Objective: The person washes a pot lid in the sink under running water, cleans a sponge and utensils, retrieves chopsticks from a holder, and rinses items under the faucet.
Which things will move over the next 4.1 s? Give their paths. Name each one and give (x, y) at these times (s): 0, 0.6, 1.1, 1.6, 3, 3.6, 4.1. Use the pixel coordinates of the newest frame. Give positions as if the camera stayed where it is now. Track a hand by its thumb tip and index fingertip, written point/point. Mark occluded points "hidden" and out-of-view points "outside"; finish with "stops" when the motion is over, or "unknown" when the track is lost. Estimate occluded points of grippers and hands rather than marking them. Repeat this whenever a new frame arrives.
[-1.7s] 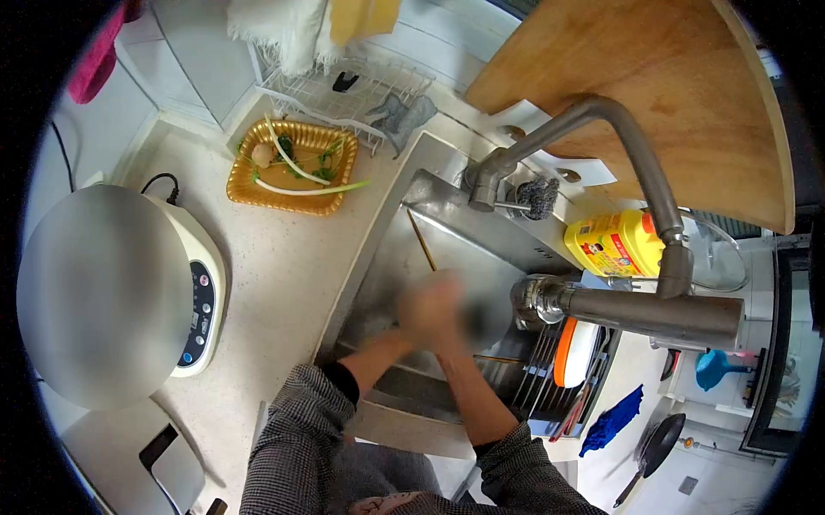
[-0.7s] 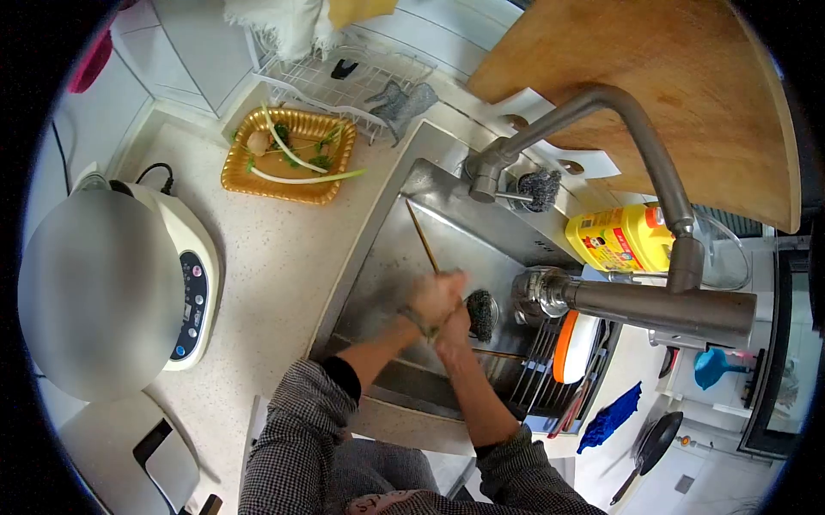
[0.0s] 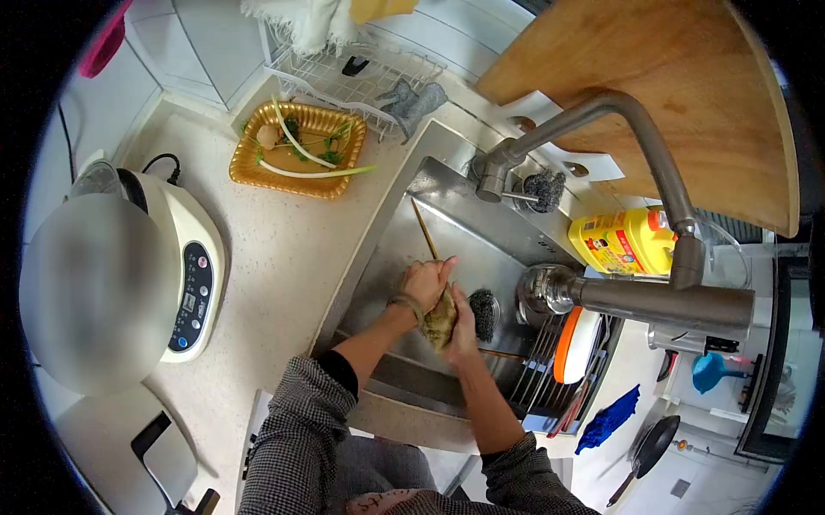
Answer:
yellow dishcloth: (440, 318) hidden hidden (477, 290) (509, 283) (484, 294) (464, 302)
left hand: (456, 267)/(441, 275) (490, 321)/(479, 311) (478, 319)/(485, 309) (467, 277)/(460, 281) (458, 259)/(455, 255) (447, 250)/(444, 255) (513, 211)/(517, 195)
right hand: (455, 288)/(437, 283) (460, 294)/(446, 291) (460, 291)/(443, 283) (498, 284)/(480, 272) (497, 281)/(506, 261) (529, 292)/(514, 293) (483, 283)/(467, 275)

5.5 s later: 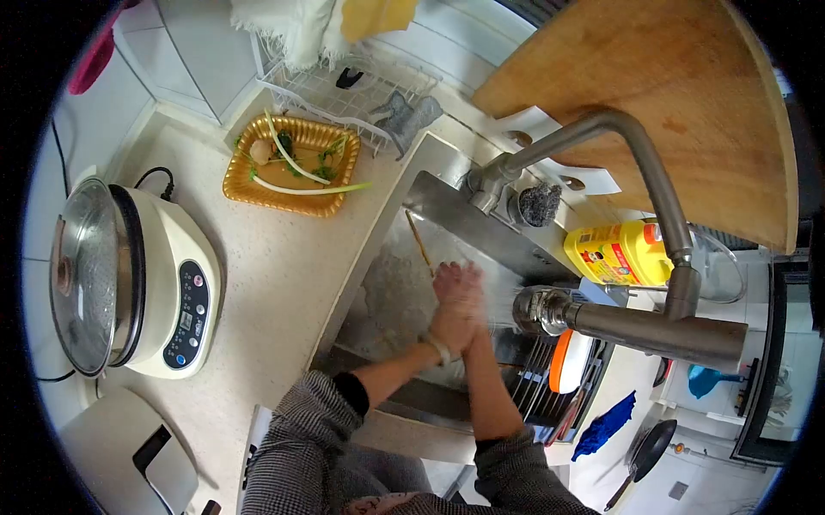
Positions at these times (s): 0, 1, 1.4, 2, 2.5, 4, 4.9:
yellow dishcloth: hidden hidden (458, 301) (463, 309) (463, 308) (432, 276) (431, 272)
dark steel wool scrubber: (469, 329) (469, 329) (469, 329) (469, 329) (475, 339) (441, 387) (466, 314)
left hand: (473, 289)/(472, 264) (417, 257)/(425, 262) (462, 305)/(455, 299) (466, 286)/(457, 285) (465, 275)/(488, 296) (420, 248)/(434, 253) (423, 243)/(438, 249)
right hand: (470, 276)/(456, 265) (485, 288)/(479, 285) (488, 285)/(479, 292) (477, 320)/(482, 304) (493, 313)/(499, 303) (465, 380)/(465, 358) (480, 332)/(474, 321)

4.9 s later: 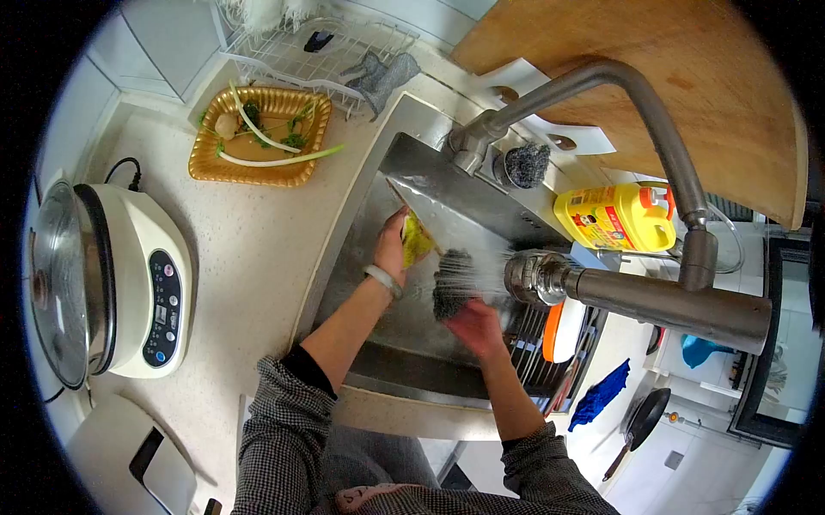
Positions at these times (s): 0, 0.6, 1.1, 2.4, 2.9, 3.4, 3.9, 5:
yellow dishcloth: (414, 239) (414, 242) (417, 243) (407, 238) (403, 238) (408, 239) (405, 239) (397, 223)
dark steel wool scrubber: (452, 283) (452, 278) (453, 269) (457, 263) (445, 267) (468, 307) (483, 328) (322, 20)
right hand: (469, 302)/(462, 290) (468, 276)/(454, 279) (468, 272)/(462, 264) (465, 265)/(456, 249) (475, 255)/(445, 241) (462, 305)/(470, 303) (479, 342)/(485, 328) (399, 199)/(418, 176)

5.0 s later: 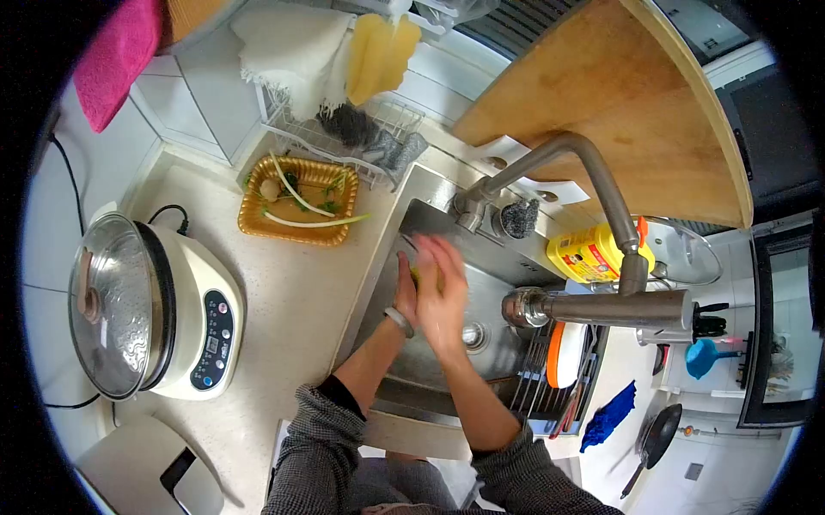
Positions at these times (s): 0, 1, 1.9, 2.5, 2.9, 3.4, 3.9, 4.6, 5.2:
yellow dishcloth: (415, 274) hidden hidden (464, 305) (467, 314) (487, 332) (456, 324) hidden hidden
left hand: (422, 254)/(437, 259) (480, 330)/(476, 299) (418, 273)/(421, 270) (461, 317)/(457, 297) (474, 316)/(470, 297) (480, 321)/(482, 309) (450, 286)/(437, 267) (458, 303)/(447, 301) (481, 322)/(487, 302)
right hand: (421, 256)/(432, 237) (477, 298)/(463, 286) (478, 300)/(473, 297) (485, 302)/(475, 296) (487, 319)/(483, 306) (477, 304)/(459, 292) (469, 318)/(457, 305) (474, 301)/(466, 301) (485, 309)/(474, 299)

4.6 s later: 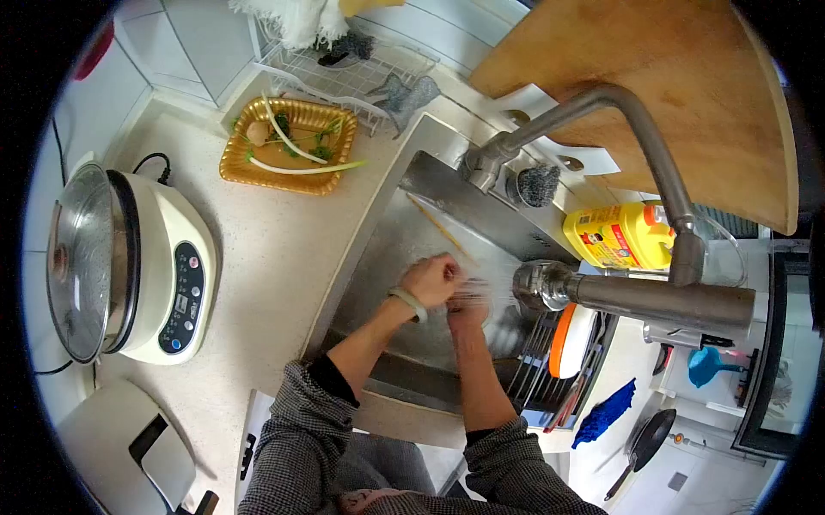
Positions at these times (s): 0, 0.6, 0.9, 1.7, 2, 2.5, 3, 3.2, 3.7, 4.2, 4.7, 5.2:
yellow dishcloth: hidden hidden hidden hidden hidden (467, 274) (468, 265) (467, 269) (466, 277) (465, 284) (476, 302) (465, 311)
left hand: (460, 272)/(448, 269) (484, 297)/(493, 275) (473, 282)/(473, 252) (440, 233)/(430, 220) (429, 231)/(429, 232) (468, 277)/(464, 254) (473, 278)/(474, 251) (488, 286)/(493, 257) (461, 273)/(456, 244) (503, 221)/(498, 214) (505, 220)/(503, 221) (431, 265)/(440, 269)
right hand: (478, 273)/(470, 271) (490, 283)/(478, 270) (456, 275)/(448, 266) (484, 261)/(475, 256) (482, 266)/(475, 280) (499, 280)/(476, 268) (464, 286)/(449, 272) (475, 272)/(458, 256) (489, 279)/(467, 267) (483, 292)/(470, 279) (486, 291)/(480, 265) (524, 298)/(521, 298)

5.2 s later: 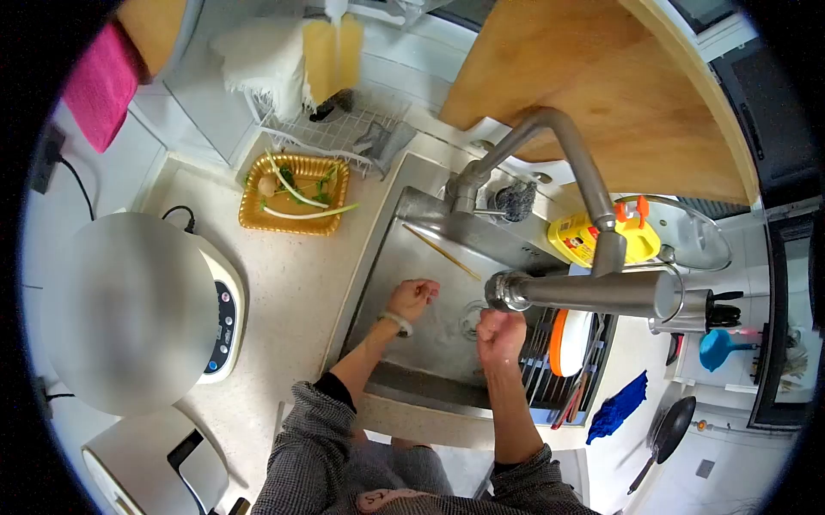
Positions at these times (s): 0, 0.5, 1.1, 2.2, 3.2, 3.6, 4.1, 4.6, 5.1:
yellow dishcloth: (461, 321) (453, 329) (457, 299) (451, 299) (450, 292) (450, 290) (469, 321) (471, 261) (414, 252)
left hand: (428, 285)/(437, 287) (453, 325)/(465, 306) (451, 293)/(454, 291) (439, 289)/(441, 269) (471, 291)/(461, 259) (427, 271)/(419, 264) (453, 298)/(473, 300) (484, 262)/(486, 248) (424, 245)/(431, 245)
right hand: (506, 305)/(503, 304) (471, 307)/(454, 306) (500, 209)/(494, 218) (468, 291)/(465, 285) (477, 297)/(459, 285) (472, 287)/(455, 274) (510, 303)/(496, 298) (560, 374)/(561, 361) (617, 396)/(631, 395)

